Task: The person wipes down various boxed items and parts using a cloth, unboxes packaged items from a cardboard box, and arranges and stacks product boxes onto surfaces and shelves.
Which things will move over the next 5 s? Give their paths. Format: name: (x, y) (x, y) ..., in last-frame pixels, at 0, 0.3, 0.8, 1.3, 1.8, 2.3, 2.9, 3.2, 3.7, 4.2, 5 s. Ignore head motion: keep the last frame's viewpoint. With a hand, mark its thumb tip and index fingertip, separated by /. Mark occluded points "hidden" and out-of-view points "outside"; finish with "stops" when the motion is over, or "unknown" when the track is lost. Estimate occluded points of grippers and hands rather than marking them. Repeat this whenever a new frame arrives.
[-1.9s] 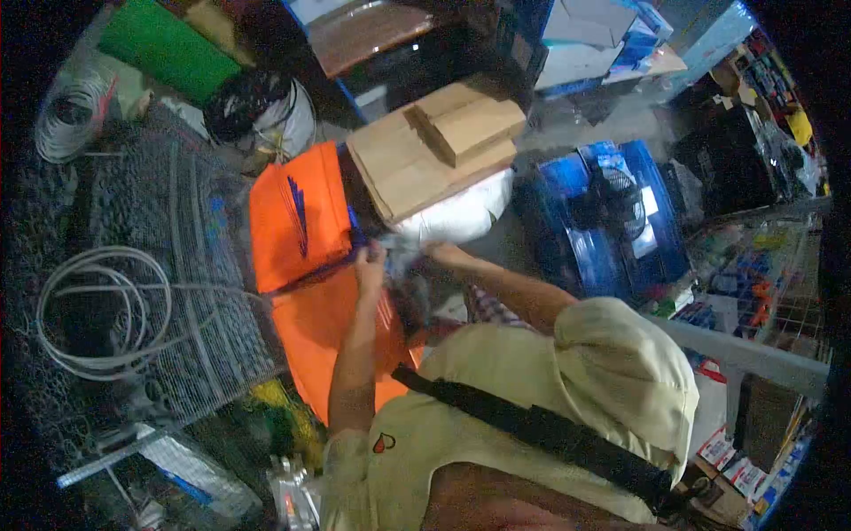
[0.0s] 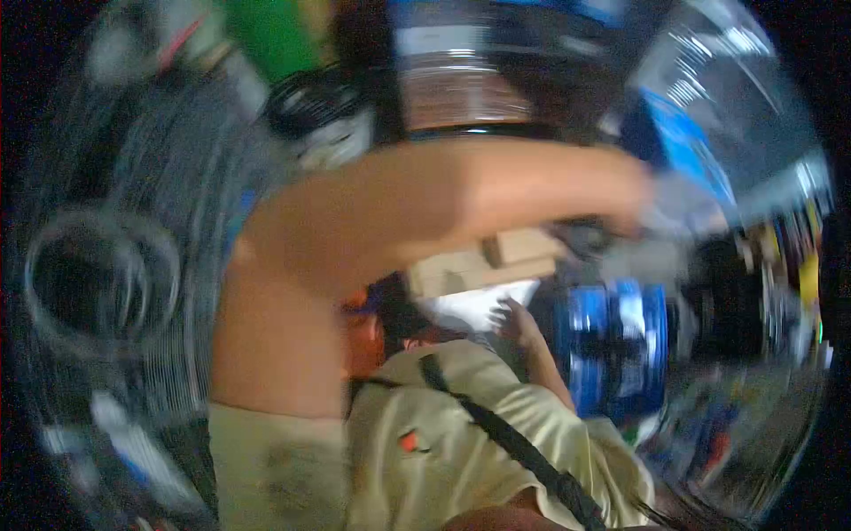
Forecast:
grey patterned cloth: (675, 208) (533, 284) (491, 329) (589, 303) (687, 237) (673, 235) (537, 267) (482, 288) (474, 286) (452, 291) (499, 281)
blue fan box: (681, 149) (681, 149) (681, 149) (681, 149) (673, 161) (668, 176) (508, 175) (450, 218) (447, 232) (445, 224) (445, 224)
left hand: (598, 241)/(623, 206) (524, 290)/(540, 262) (482, 319)/(486, 311) (530, 281)/(520, 271) (669, 147)/(641, 149) (675, 155)/(657, 152) (479, 199)/(457, 174) (428, 247)/(411, 231) (422, 261)/(407, 255) (450, 273)/(450, 288) (501, 299)/(504, 277)
right hand: (509, 300)/(496, 303) (540, 269)/(511, 249) (485, 329)/(485, 326) (599, 299)/(592, 297) (700, 226)/(710, 225) (684, 221)/(696, 209) (540, 253)/(546, 227) (480, 276)/(493, 250) (473, 275)/(488, 255) (456, 287)/(452, 287) (501, 281)/(490, 282)

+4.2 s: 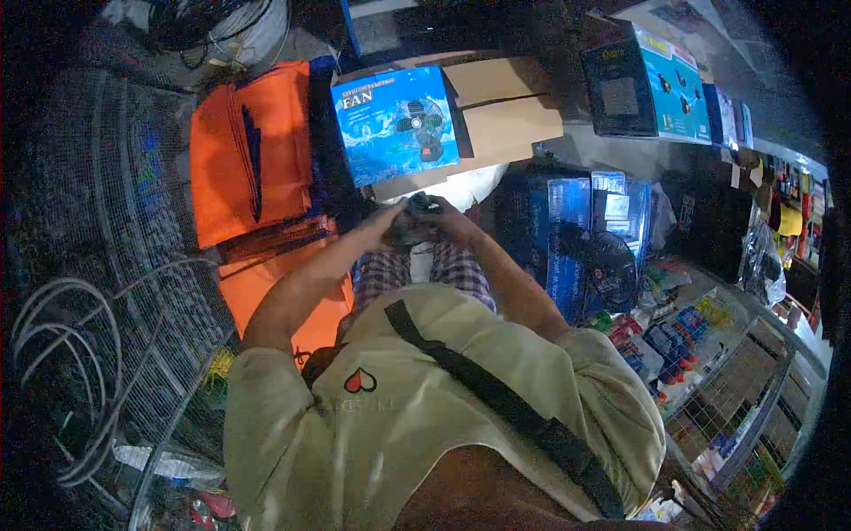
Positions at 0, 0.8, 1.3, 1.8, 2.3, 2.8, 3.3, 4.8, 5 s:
grey patterned cloth: (414, 220) (474, 205) (540, 212) (645, 170) (666, 151) (687, 167) (689, 169) (573, 73) (577, 87)
turquoise water pump box: (645, 82) (645, 82) (645, 82) (645, 82) (649, 87) (665, 94) (668, 91) (579, 1) outside
left hand: (408, 200)/(410, 212) (478, 235)/(480, 202) (521, 243)/(533, 218) (612, 140)/(588, 130) (680, 113)/(629, 80) (671, 110)/(633, 85) (649, 77)/(622, 80) (551, 17)/(525, 4) (526, 13)/(501, 0)
right hand: (418, 217)/(412, 213) (475, 202)/(461, 203) (549, 200)/(540, 193) (673, 169)/(665, 159) (695, 147)/(680, 137) (711, 155)/(696, 147) (698, 153)/(696, 149) (568, 64)/(580, 41) (571, 79)/(578, 57)

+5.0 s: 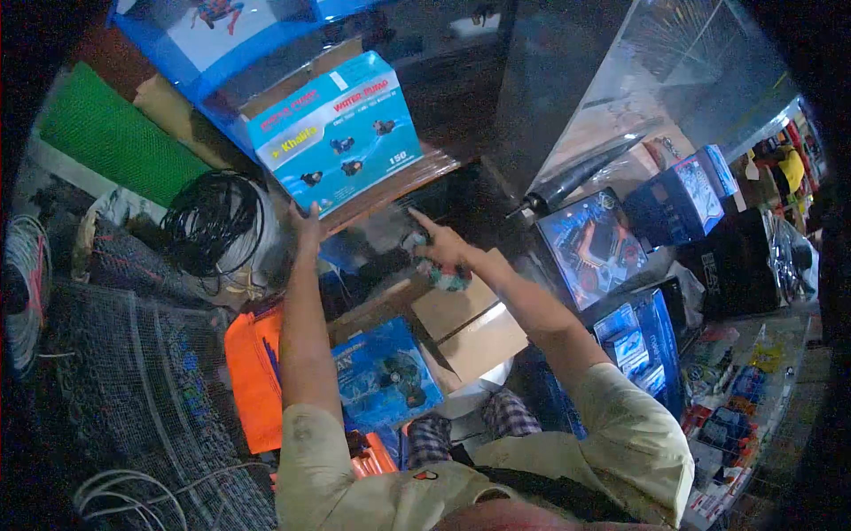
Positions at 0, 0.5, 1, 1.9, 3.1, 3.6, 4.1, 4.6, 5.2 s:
grey patterned cloth: (435, 259) (519, 346) (645, 286) (602, 302) (492, 416) (501, 395) (515, 383) (514, 419) (544, 406)
turquoise water pump box: (332, 135) (356, 151) (375, 166) stops
flat dark blue printed box: (594, 248) (594, 248) (597, 248) (574, 283) (416, 361) (417, 341) (443, 325) (454, 346) (439, 360)
left hand: (315, 201)/(295, 201) (326, 219)/(325, 220) (552, 278)/(539, 292) (553, 310)/(537, 291) (372, 385)/(380, 384) (386, 413)/(384, 390) (400, 389)/(398, 361) (398, 395)/(408, 380) (408, 442)/(409, 428)
right hand: (416, 254)/(413, 209) (512, 326)/(515, 311) (653, 277)/(668, 270) (572, 288)/(592, 256) (491, 385)/(480, 388) (506, 370)/(493, 369) (524, 358)/(509, 351) (528, 392)/(523, 388) (532, 379)/(525, 378)

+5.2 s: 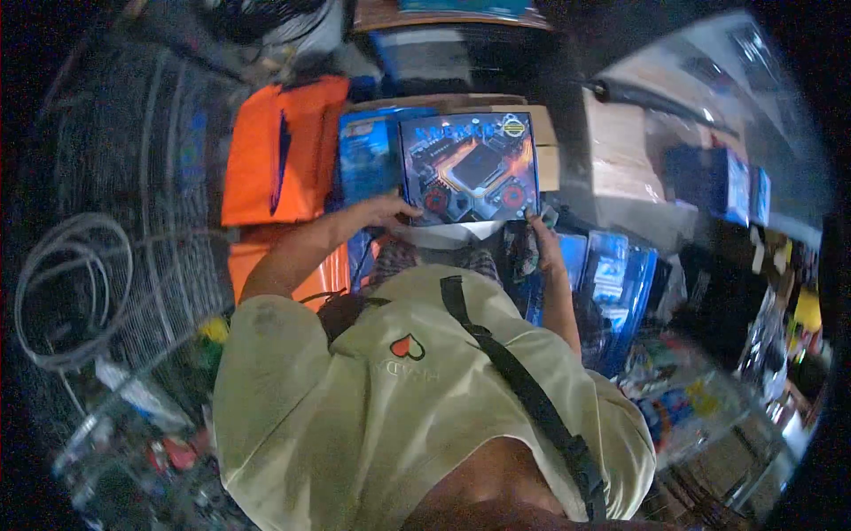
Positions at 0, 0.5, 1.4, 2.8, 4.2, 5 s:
grey patterned cloth: (529, 244) (506, 233) (545, 178) (567, 248) (586, 304) (675, 279)
flat dark blue printed box: (469, 166) (463, 167) (459, 166) (522, 196) stops
brown cardboard box with flaps: (539, 149) (539, 149) (539, 149) (540, 193) (557, 236) (650, 190)
left hand: (419, 214)/(420, 207) (417, 195)/(410, 188) (426, 163)/(406, 136) (549, 159)/(561, 136) (575, 199)/(580, 190) (680, 140)/(681, 135)
right hand: (532, 216)/(524, 217) (504, 205)/(499, 206) (542, 186)/(552, 166) (569, 242)/(579, 249) (583, 298)/(579, 299) (686, 268)/(680, 267)

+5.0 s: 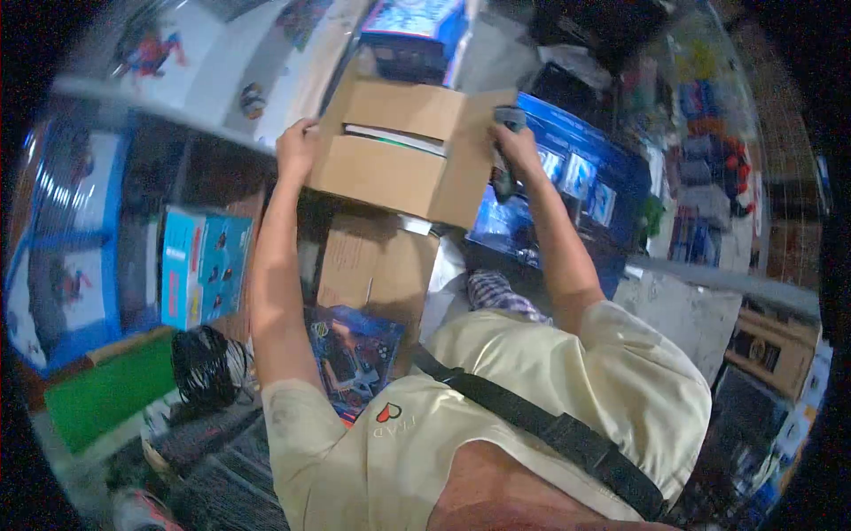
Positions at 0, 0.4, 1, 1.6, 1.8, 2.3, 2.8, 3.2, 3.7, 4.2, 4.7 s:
grey patterned cloth: (507, 146) (506, 148) (448, 132) (461, 108) (463, 106) (462, 119) (354, 153) (380, 193) (343, 249) (347, 304) (340, 254)
brown cardboard box with flaps: (399, 146) (409, 144) (398, 146) (390, 156) (388, 153) (388, 165) (399, 158) stops
green nozzle on backing card: hidden hidden (379, 156) (379, 156) (379, 163) (369, 182) (378, 205) (360, 294) (305, 378) (297, 365) (331, 376)
left hand: (314, 130)/(312, 121) (338, 132)/(335, 119) (397, 159)/(386, 162) (377, 190)/(367, 151) (382, 183)/(386, 138) (362, 216)/(360, 205) (379, 244)/(380, 233) (335, 291)/(301, 273) (300, 322)/(296, 299) (253, 311)/(273, 295) (302, 297)/(307, 280)
right hand: (493, 128)/(493, 132) (496, 153)/(522, 141) (456, 139)/(453, 118) (450, 98)/(457, 83) (452, 90)/(457, 80) (452, 103)/(460, 91) (369, 164)/(362, 190) (368, 232)/(360, 216) (333, 207)/(319, 243) (341, 296)/(330, 287) (337, 273)/(325, 264)

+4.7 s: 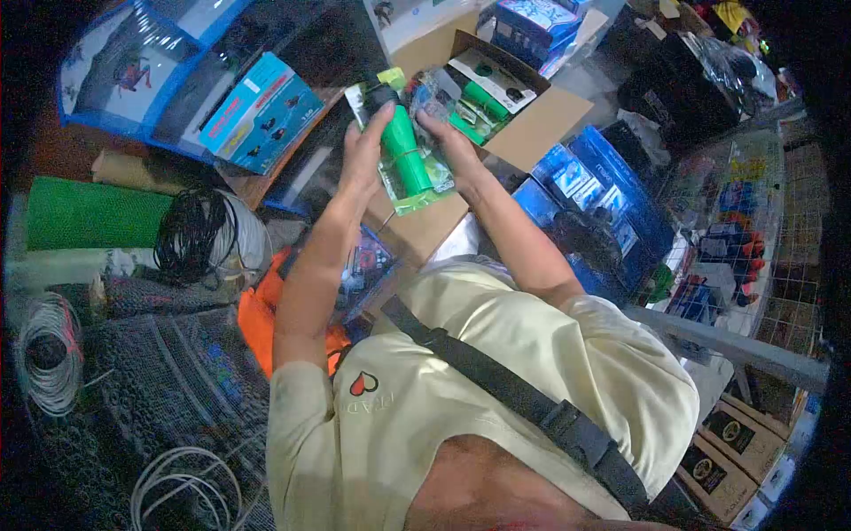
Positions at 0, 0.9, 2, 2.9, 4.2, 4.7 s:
grey patterned cloth: (431, 104) (494, 140) (577, 101) (585, 97) (515, 78) (477, 113)
brown cardboard box with flaps: (479, 109) (479, 109) (479, 109) (486, 84) (472, 83) (491, 84)
green nozzle on backing card: (398, 142) (481, 68) (483, 91) hidden hidden hidden
left hand: (390, 107)/(393, 108) (475, 104)/(442, 79) (464, 98)/(441, 89) (517, 88)/(508, 56) (488, 110)/(468, 83) (472, 151)/(455, 114)
right hand: (423, 112)/(410, 111) (482, 138)/(476, 127) (581, 81)/(584, 75) (594, 90)/(594, 81) (524, 79)/(523, 75) (487, 133)/(487, 120)

